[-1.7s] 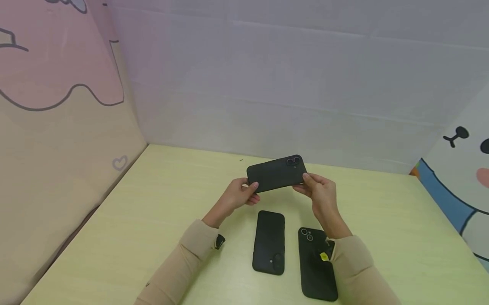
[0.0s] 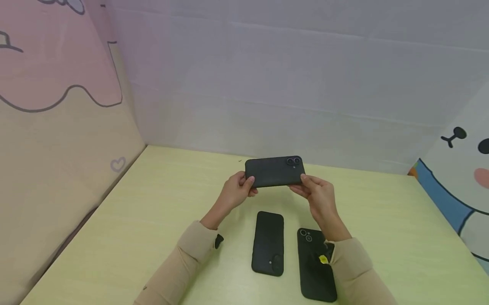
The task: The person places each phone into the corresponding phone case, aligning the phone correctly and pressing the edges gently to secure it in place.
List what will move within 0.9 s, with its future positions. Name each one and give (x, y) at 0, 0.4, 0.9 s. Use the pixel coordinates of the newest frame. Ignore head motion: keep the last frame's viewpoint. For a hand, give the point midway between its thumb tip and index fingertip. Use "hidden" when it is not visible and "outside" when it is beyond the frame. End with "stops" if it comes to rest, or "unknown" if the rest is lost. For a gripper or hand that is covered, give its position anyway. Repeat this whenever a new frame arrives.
left hand: (253, 180) (253, 179) (246, 170)

